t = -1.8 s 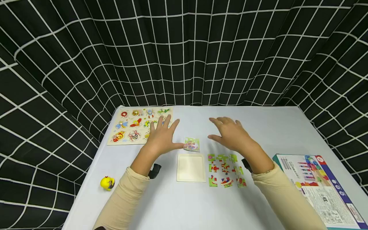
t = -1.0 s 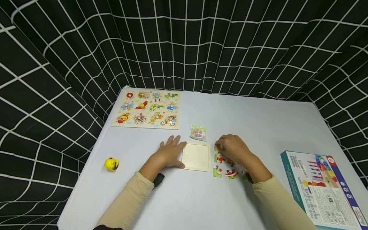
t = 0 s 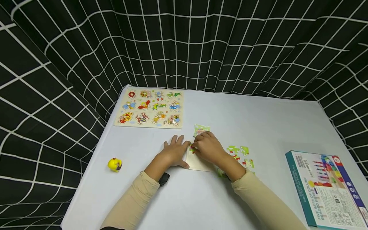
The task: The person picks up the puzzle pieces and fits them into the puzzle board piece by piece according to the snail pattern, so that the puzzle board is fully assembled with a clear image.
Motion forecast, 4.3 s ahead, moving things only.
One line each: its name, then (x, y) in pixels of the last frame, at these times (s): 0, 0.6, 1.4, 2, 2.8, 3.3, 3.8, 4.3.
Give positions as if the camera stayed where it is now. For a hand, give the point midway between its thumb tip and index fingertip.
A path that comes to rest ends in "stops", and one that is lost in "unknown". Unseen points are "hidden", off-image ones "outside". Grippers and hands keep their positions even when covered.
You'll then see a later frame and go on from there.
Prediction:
green edge puzzle piece: (233, 149) (233, 149) (234, 150) (214, 149) (200, 148) stops
right hand: (196, 150) (203, 150) (242, 152) (221, 149) (207, 150) (207, 151) (216, 150) (256, 153)

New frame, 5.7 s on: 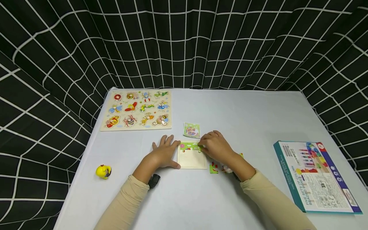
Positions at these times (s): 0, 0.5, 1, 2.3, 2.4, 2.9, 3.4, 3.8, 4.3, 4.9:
green and red edge puzzle piece: hidden hidden (214, 155) (186, 154) stops
right hand: (204, 149) (204, 150) (218, 155) (191, 156) (190, 157) (189, 156) (188, 156) (194, 156) (233, 156) (231, 154)

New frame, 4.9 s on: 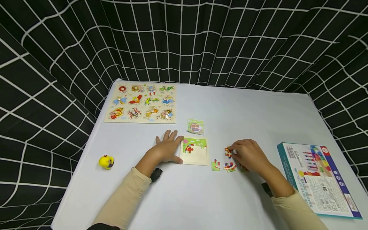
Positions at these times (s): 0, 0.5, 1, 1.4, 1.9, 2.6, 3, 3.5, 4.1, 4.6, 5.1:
red snail shell center puzzle piece: (228, 153) (195, 150) stops
green and cream edge puzzle piece with red tab: (241, 156) (241, 156) (241, 156) (241, 156) (242, 155) (242, 156) (223, 152) (202, 152) stops
right hand: (234, 153) (202, 152) (199, 152) (204, 154) (246, 155) (248, 157) (229, 154) (207, 155) (206, 154) (207, 154) (221, 166)

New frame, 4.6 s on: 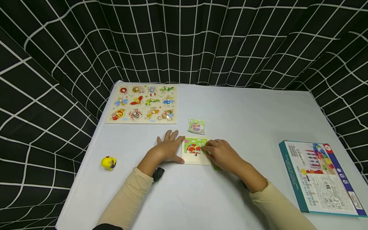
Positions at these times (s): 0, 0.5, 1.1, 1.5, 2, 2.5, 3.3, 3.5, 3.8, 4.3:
green corner puzzle piece with pink tab: (217, 167) (217, 165) (208, 161) (188, 156) stops
red and white striped puzzle piece: hidden hidden hidden hidden hidden hidden (231, 166) (231, 166) (222, 162) (195, 157)
right hand: (208, 153) (222, 165) (213, 163) (194, 157) (192, 158) (195, 161) (236, 168) (236, 168) (226, 164) (201, 160)

